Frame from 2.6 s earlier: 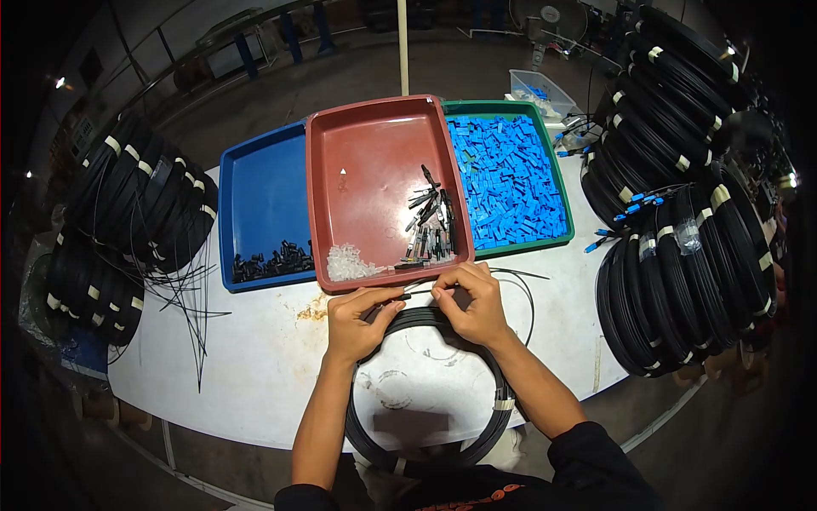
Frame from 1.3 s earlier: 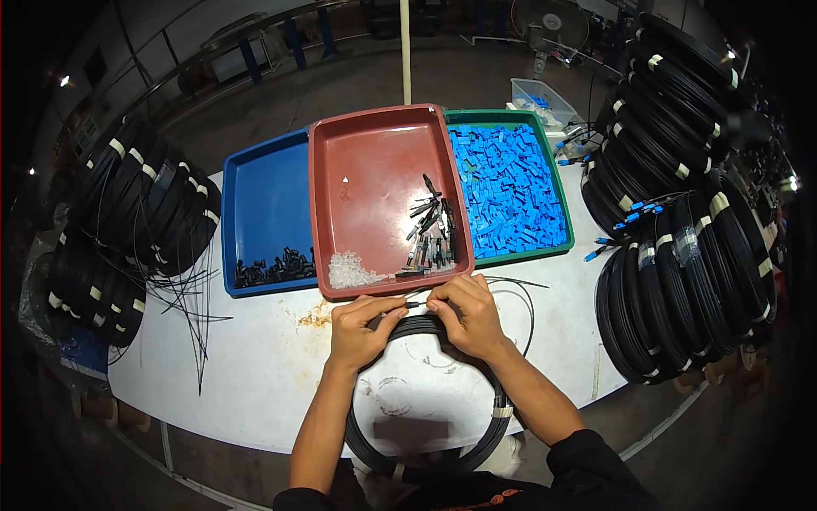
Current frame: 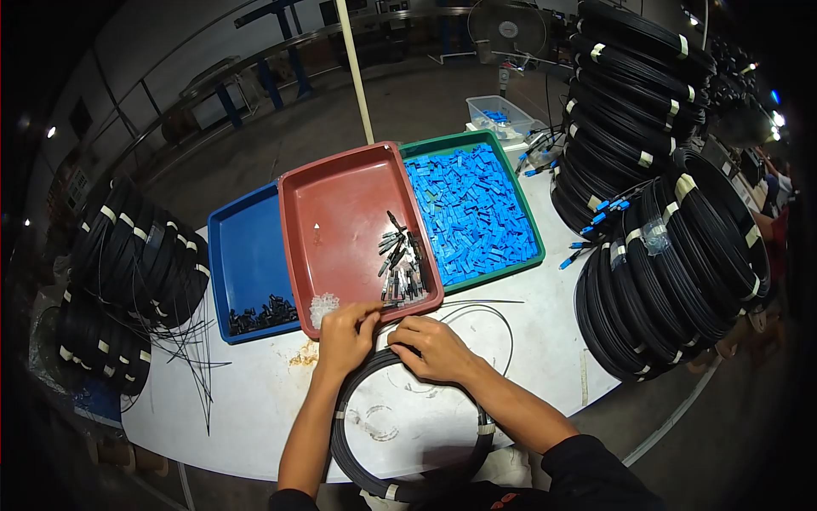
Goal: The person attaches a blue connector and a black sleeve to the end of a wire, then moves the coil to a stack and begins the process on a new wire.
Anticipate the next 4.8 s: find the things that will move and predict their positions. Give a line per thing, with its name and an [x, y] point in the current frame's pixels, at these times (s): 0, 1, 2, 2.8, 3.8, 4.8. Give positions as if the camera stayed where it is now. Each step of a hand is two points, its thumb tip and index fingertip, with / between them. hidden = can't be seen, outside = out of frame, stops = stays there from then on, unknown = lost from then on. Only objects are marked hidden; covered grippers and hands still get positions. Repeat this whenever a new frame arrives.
slim black connector body: hidden [356, 300] [374, 349] [375, 351] [371, 349] [367, 354]
left hand: [376, 315]/[376, 305] [361, 312]/[361, 298] [383, 354]/[374, 348] [383, 351]/[380, 340] [377, 349]/[380, 331] [381, 354]/[355, 324]

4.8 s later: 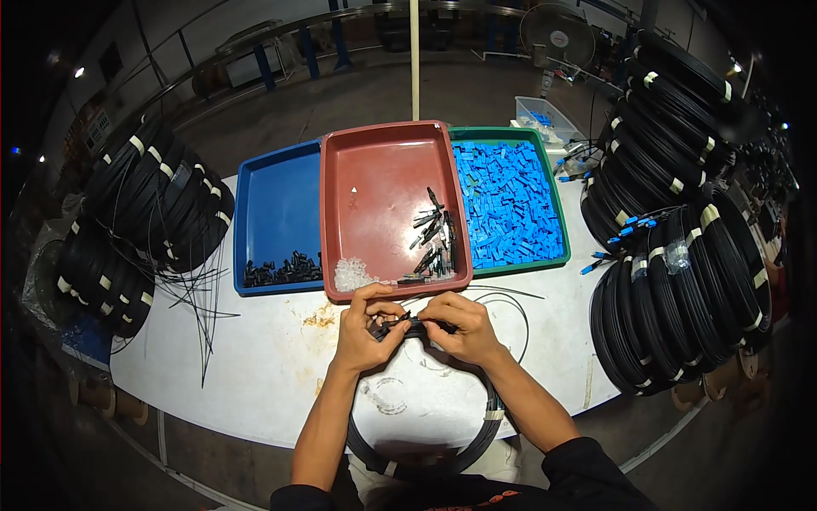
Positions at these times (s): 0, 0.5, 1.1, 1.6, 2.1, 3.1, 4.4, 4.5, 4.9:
slim black connector body: [394, 322] [396, 323] [400, 324] [404, 325] [404, 326] [400, 323] [414, 311] [419, 314] hidden
left hand: [408, 324]/[388, 289] [409, 324]/[389, 296] [410, 326]/[395, 308] [410, 328]/[408, 321] [410, 329]/[410, 320] [411, 325]/[405, 316] [414, 315]/[415, 305] [418, 318]/[419, 310] [426, 333]/[432, 327]
right hand: [428, 323]/[422, 314] [422, 327]/[422, 317] [421, 330]/[423, 321] [421, 330]/[426, 324] [423, 328]/[423, 319] [436, 327]/[433, 316] [438, 315]/[437, 308] [439, 322]/[438, 316] [440, 331]/[444, 324]

